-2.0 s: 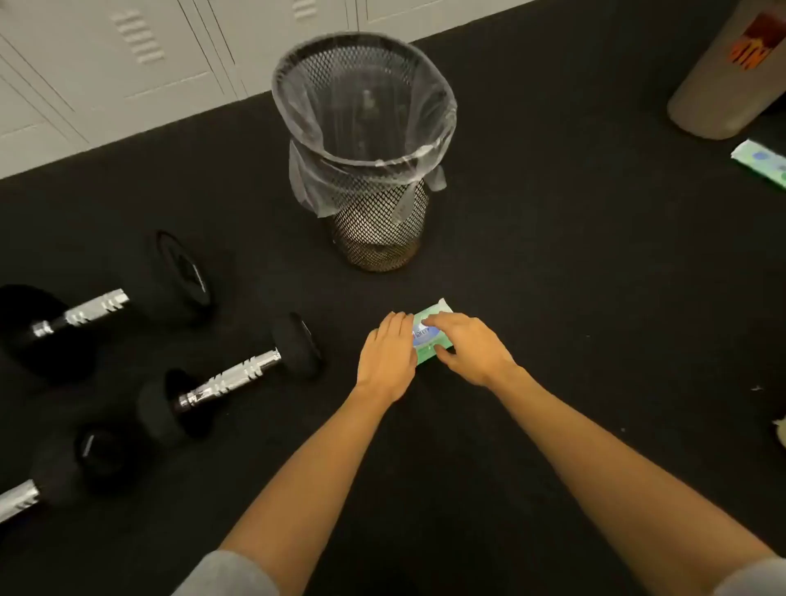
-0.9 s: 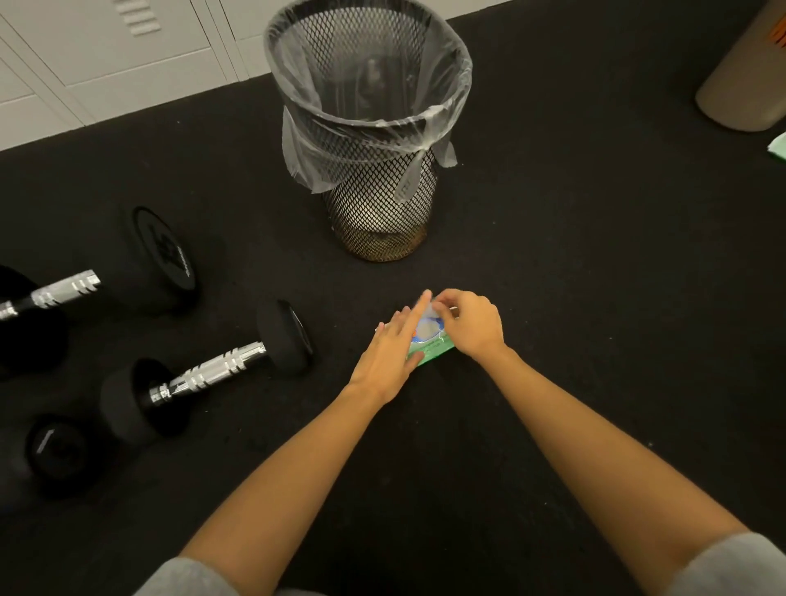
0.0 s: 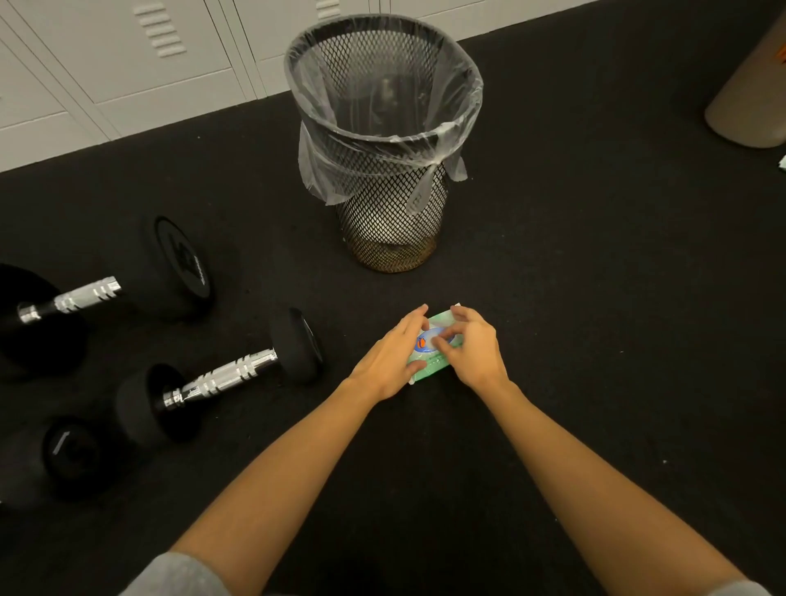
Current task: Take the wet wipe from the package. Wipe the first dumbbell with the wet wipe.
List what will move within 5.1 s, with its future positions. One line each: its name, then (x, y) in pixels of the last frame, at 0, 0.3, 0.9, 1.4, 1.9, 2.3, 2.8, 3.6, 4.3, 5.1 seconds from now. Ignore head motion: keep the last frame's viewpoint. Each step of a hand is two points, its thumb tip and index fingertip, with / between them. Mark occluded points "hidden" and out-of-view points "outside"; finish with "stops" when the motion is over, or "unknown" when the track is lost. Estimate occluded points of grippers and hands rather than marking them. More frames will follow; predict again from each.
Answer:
white wet wipe: hidden hidden (470, 323) (457, 330) (444, 330) (378, 296) (119, 339) (59, 283) (37, 314) (61, 319)
left hand: (423, 362)/(427, 316) (422, 363)/(427, 324) (423, 365)/(432, 327) (442, 380)/(438, 339) (444, 377)/(440, 336) (372, 301)/(342, 276) (127, 336)/(122, 351) outside outside outside
right hand: (437, 339)/(439, 331) (436, 335)/(438, 333) (486, 301)/(477, 303) (477, 313)/(466, 315) (464, 320)/(454, 325) (394, 273)/(384, 279) (106, 333)/(124, 306) (46, 277)/(60, 267) (38, 326)/(21, 294) (66, 332)/(46, 300)

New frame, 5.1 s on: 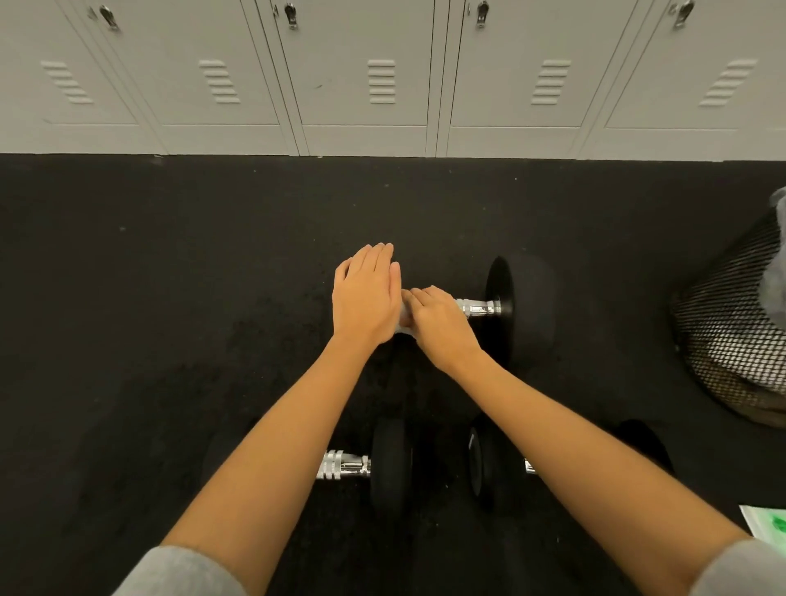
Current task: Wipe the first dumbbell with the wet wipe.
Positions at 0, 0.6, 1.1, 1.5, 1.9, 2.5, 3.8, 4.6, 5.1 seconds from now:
left hand: (393, 263)/(387, 246) (392, 266)/(389, 246) (392, 265)/(359, 243) stops
right hand: (405, 330)/(403, 295) (409, 301)/(414, 306) (410, 324)/(401, 296) (411, 310)/(412, 295) (406, 323)/(397, 290) (402, 318)/(400, 285) (412, 323)/(402, 288) (415, 330)/(401, 288) (402, 313)/(400, 291)

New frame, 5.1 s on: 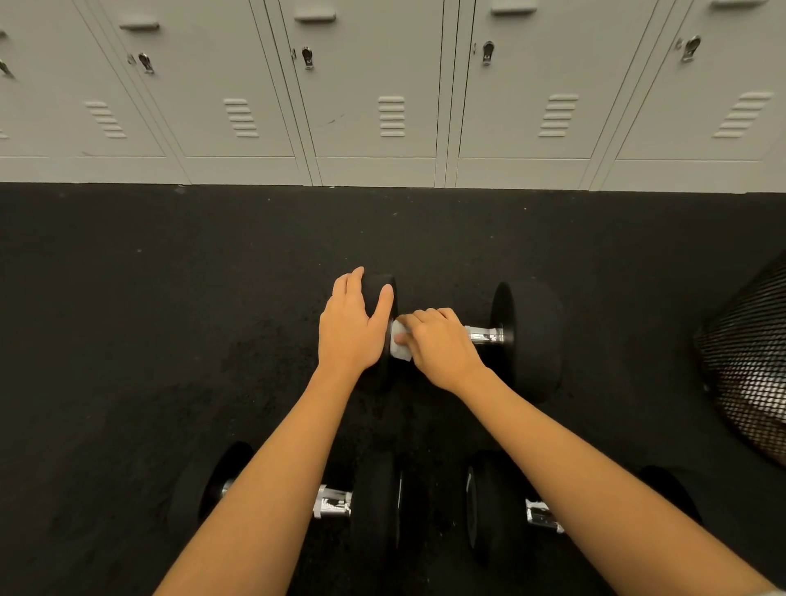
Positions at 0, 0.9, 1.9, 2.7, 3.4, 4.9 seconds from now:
white wet wipe: (400, 340) (401, 332) (404, 324) (400, 337) (426, 332) (437, 299)
right hand: (399, 337)/(398, 315) (404, 322)/(405, 324) (409, 322)/(415, 328) (402, 334)/(397, 322) (423, 326)/(408, 313) (437, 292)/(428, 285)

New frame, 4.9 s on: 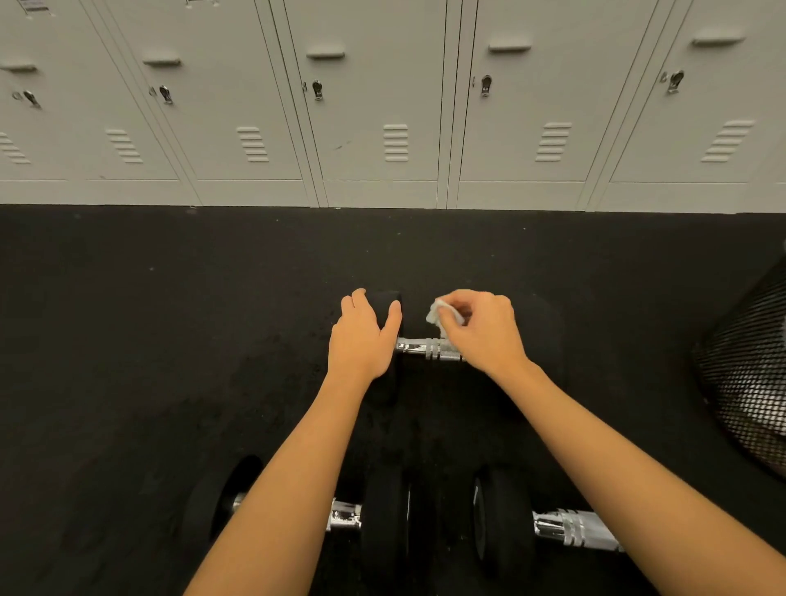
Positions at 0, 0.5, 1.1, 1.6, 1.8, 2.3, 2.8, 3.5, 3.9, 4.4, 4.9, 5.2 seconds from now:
white wet wipe: (442, 315) (407, 349) (408, 351) (409, 354) (430, 364) (426, 362) hidden hidden (423, 363) (430, 365) (439, 367) (464, 355)
left hand: (395, 299)/(361, 285) (395, 300)/(361, 285) (394, 301)/(361, 285) (394, 299)/(362, 283) (395, 299)/(361, 284) (396, 298)/(362, 284) (395, 296)/(361, 282) (394, 299)/(362, 284) (395, 298)/(361, 284) (394, 299)/(361, 284) (394, 302)/(359, 285) (450, 313)/(451, 298)
right hand: (442, 308)/(434, 302) (409, 359)/(402, 329) (424, 357)/(406, 329) (425, 363)/(402, 325) (447, 371)/(417, 343) (452, 398)/(426, 359) (418, 352)/(398, 315) (425, 356)/(408, 325) (415, 336)/(418, 348) (411, 352)/(402, 333) (448, 377)/(419, 356) (457, 360)/(446, 348)

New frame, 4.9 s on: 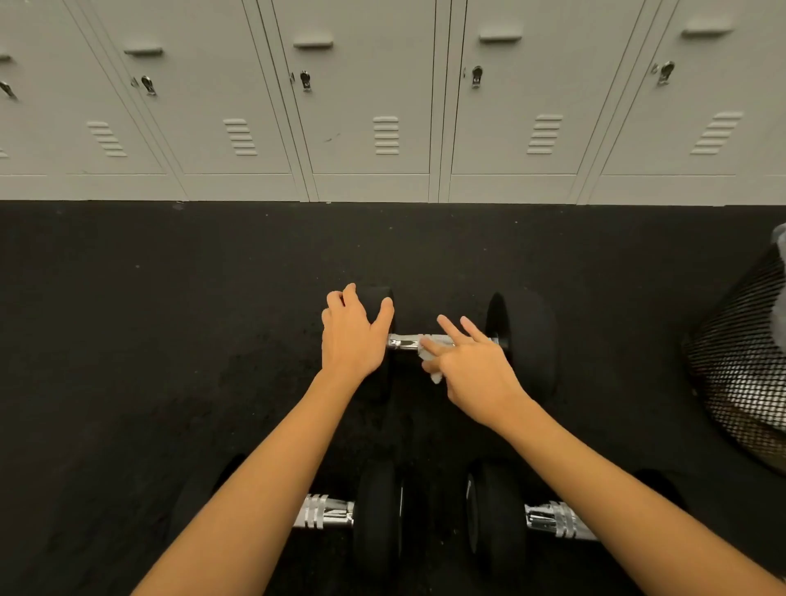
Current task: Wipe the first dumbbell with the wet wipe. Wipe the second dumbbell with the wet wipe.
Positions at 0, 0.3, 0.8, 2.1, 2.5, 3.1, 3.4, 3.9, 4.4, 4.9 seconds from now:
white wet wipe: (431, 362) (455, 350) (442, 346) (447, 348) (455, 289) (474, 348) (478, 350) (485, 347) (481, 350) (477, 353)
left hand: (385, 298)/(349, 281) (441, 308)/(442, 293) (439, 338)/(447, 335) (447, 345)/(452, 345) (451, 289)/(454, 283) (464, 363)/(477, 347) (476, 352)/(485, 331) (481, 343)/(478, 336) (492, 350)/(485, 348) (472, 342)/(465, 360)
right hand: (440, 372)/(411, 351) (449, 355)/(437, 343) (447, 338)/(434, 331) (457, 379)/(458, 371) (491, 318)/(516, 275) (499, 316)/(520, 276) (500, 317)/(523, 277) (500, 318)/(523, 280) (500, 318)/(522, 281) (493, 326)/(548, 279)

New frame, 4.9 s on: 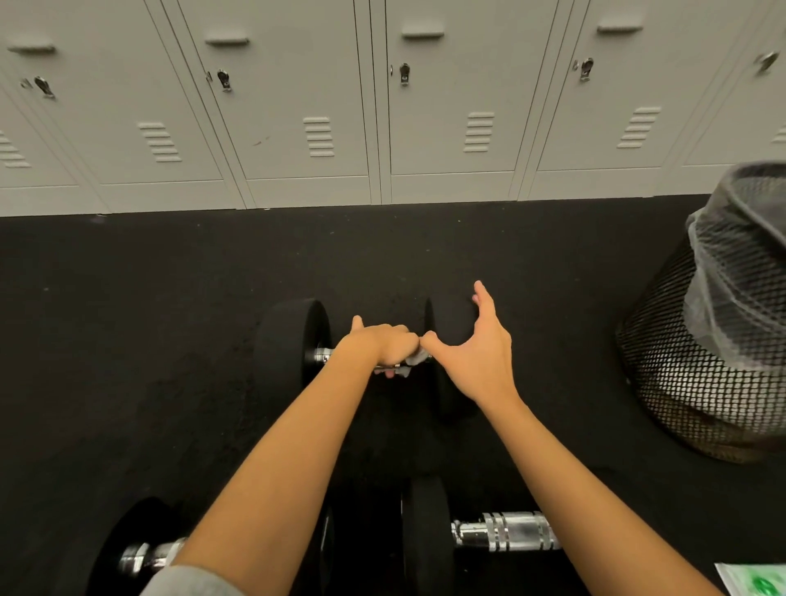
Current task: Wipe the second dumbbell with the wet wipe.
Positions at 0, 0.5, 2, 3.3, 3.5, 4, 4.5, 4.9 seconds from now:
left hand: (406, 349)/(398, 370) (412, 384)/(412, 352) (409, 374)/(415, 339) (413, 384)/(416, 354) (421, 361)/(423, 349) (402, 376)/(414, 348) (408, 373)/(420, 347) (414, 347)/(414, 348)

